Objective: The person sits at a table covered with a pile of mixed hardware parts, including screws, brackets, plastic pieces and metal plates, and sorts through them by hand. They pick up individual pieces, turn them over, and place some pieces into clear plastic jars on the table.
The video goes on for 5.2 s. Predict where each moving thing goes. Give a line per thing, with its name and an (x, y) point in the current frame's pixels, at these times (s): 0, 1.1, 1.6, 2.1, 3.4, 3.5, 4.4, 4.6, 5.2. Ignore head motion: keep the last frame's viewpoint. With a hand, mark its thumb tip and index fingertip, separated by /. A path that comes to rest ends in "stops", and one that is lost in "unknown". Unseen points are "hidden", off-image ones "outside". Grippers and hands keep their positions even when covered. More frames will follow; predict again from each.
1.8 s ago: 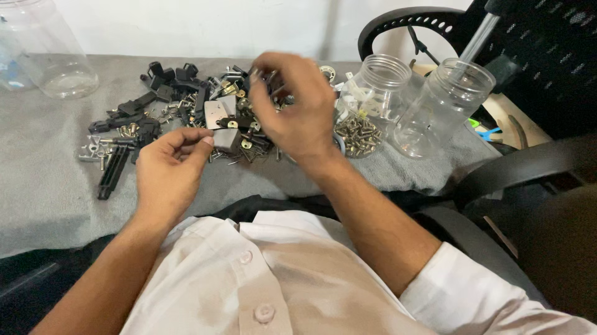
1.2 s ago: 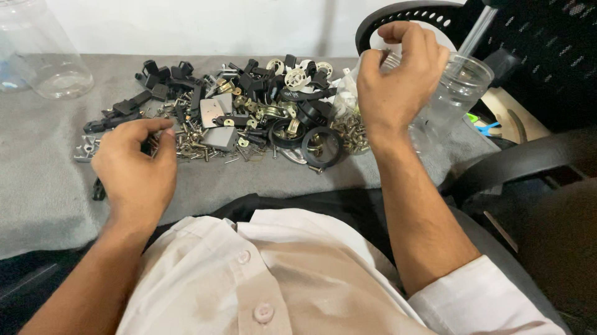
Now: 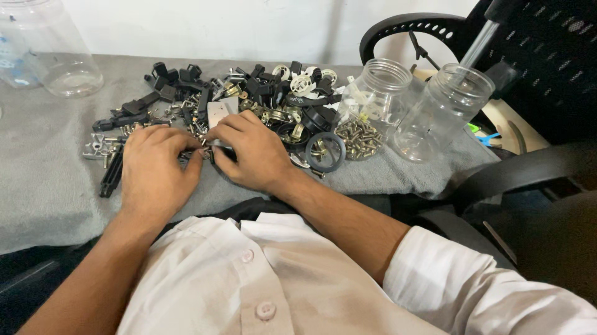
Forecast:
small metal screw: hidden hidden hidden (206, 156) (213, 148) (224, 121) hidden hidden hidden
left hand: (197, 155)/(195, 148) (204, 160)/(201, 151) (194, 149)/(191, 143) (199, 160)/(194, 151) (208, 156)/(205, 148) (206, 156)/(204, 150) (197, 159)/(197, 153) (209, 159)/(206, 148) (208, 162)/(206, 151)
right hand: (216, 152)/(212, 139) (218, 158)/(212, 148) (212, 158)/(212, 148) (215, 159)/(210, 150) (223, 143)/(220, 133) (230, 123)/(228, 115) (374, 56)/(374, 53) (289, 82)/(286, 79) (220, 160)/(216, 152)

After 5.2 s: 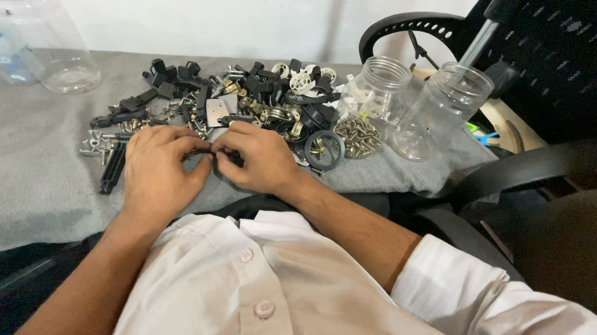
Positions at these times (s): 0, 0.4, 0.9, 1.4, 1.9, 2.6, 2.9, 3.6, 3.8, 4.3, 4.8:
small metal screw: hidden hidden (211, 151) (218, 134) (334, 37) hidden hidden hidden hidden hidden hidden
left hand: (207, 158)/(205, 147) (205, 157)/(204, 150) (205, 154)/(205, 146) (189, 142)/(191, 139) (175, 143)/(171, 135) (160, 141)/(166, 134) (198, 147)/(200, 127) (198, 150)/(192, 133) (197, 151)/(192, 132) (193, 148)/(191, 133) (198, 153)/(197, 140)
right hand: (219, 157)/(215, 148) (218, 159)/(216, 148) (216, 158)/(213, 144) (223, 136)/(226, 125) (333, 42)/(336, 32) (367, 62)/(366, 48) (243, 108)/(237, 95) (206, 144)/(204, 131) (202, 147)/(200, 134) (200, 154)/(196, 134) (201, 148)/(206, 133)

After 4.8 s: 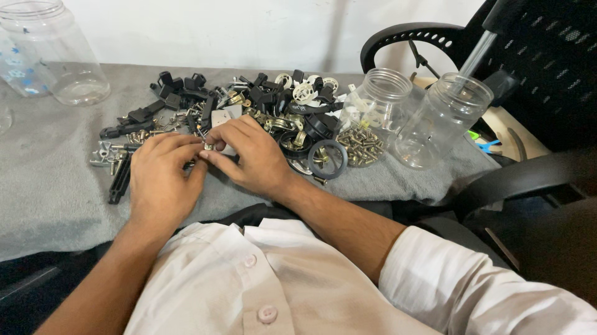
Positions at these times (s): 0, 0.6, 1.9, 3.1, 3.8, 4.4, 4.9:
small metal screw: (208, 146) (258, 76) hidden hidden hidden hidden hidden
left hand: (204, 161)/(203, 148) (203, 157)/(201, 150) (191, 156)/(178, 137) (204, 150)/(204, 147) (191, 153)/(191, 148) stops
right hand: (207, 156)/(212, 142) (260, 81)/(260, 70) (245, 115)/(239, 110) (215, 159)/(212, 145) (211, 197)/(230, 182) (279, 60)/(292, 68) (389, 35)/(397, 57)

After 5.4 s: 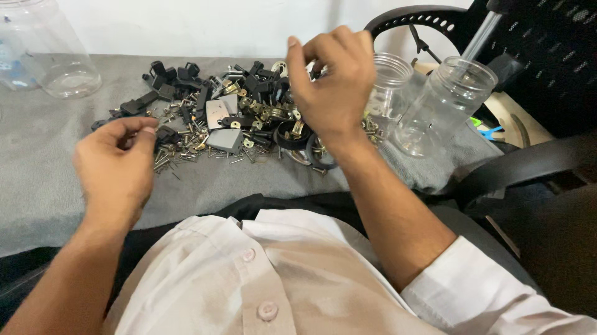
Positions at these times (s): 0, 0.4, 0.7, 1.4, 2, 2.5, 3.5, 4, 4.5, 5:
long metal screw: hidden hidden hidden hidden (205, 141) (208, 139) (400, 46) hidden hidden hidden
left hand: (151, 130)/(154, 123) (166, 161)/(165, 148) (165, 159)/(164, 150) (168, 154)/(164, 148) (204, 149)/(196, 129) (209, 153)/(202, 133) (205, 154)/(197, 137) (192, 145)/(190, 139) (186, 133)/(185, 124) (184, 137)/(178, 134)
right hand: (295, 43)/(307, 68) (212, 143)/(224, 145) (211, 149)/(222, 148) (216, 140)/(225, 139) (214, 154)/(204, 132) (216, 151)/(215, 138) (396, 40)/(399, 32) (389, 47)/(384, 42) (246, 106)/(245, 100) (230, 143)/(225, 134)

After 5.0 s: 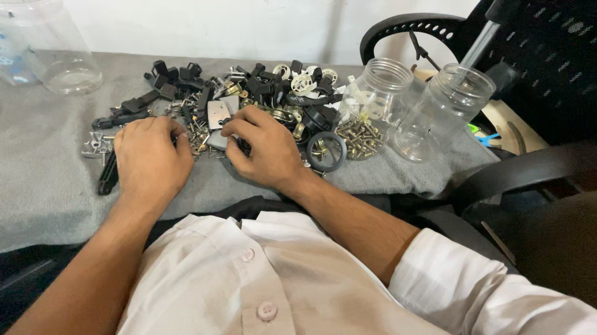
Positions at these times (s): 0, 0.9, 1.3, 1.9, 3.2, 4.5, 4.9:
brass-coloured screw: hidden (219, 132) (218, 135) (241, 112) hidden hidden hidden
left hand: (184, 136)/(178, 134) (215, 137)/(222, 132) (219, 144)/(220, 136) (201, 131)/(199, 124) (186, 142)/(183, 134) (221, 146)/(215, 117) (219, 147)/(213, 120)
right hand: (231, 143)/(225, 134) (219, 139)/(223, 126) (219, 143)/(223, 130) (241, 114)/(241, 102) (263, 99)/(258, 93) (227, 147)/(227, 134) (225, 147)/(227, 134)

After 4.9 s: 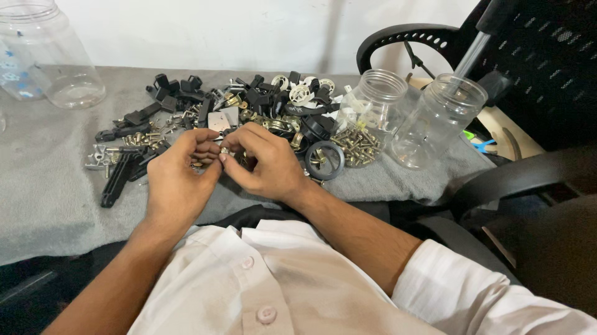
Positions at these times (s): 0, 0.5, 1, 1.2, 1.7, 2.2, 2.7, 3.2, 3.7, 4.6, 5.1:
brass-coloured screw: (224, 151) (284, 80) hidden hidden hidden hidden hidden hidden hidden hidden hidden
brass-coloured screw: hidden hidden hidden hidden hidden hidden hidden (255, 137) (256, 122) (221, 140) (222, 145)
left hand: (220, 157)/(214, 131) (209, 147)/(206, 141) (207, 146)/(204, 139) (207, 147)/(203, 140) (208, 146)/(205, 140) (208, 148)/(205, 142) (210, 150)/(206, 144) (213, 149)/(209, 143) (214, 151)/(208, 143) (218, 146)/(211, 134) (224, 152)/(221, 135)
right hand: (225, 158)/(227, 145) (290, 82)/(287, 71) (379, 74)/(378, 68) (374, 73)/(373, 68) (265, 123)/(265, 115) (262, 140)/(259, 132) (257, 145)/(256, 135) (260, 143)/(256, 135) (257, 127)/(254, 118) (229, 134)/(220, 133) (229, 139)/(221, 136)

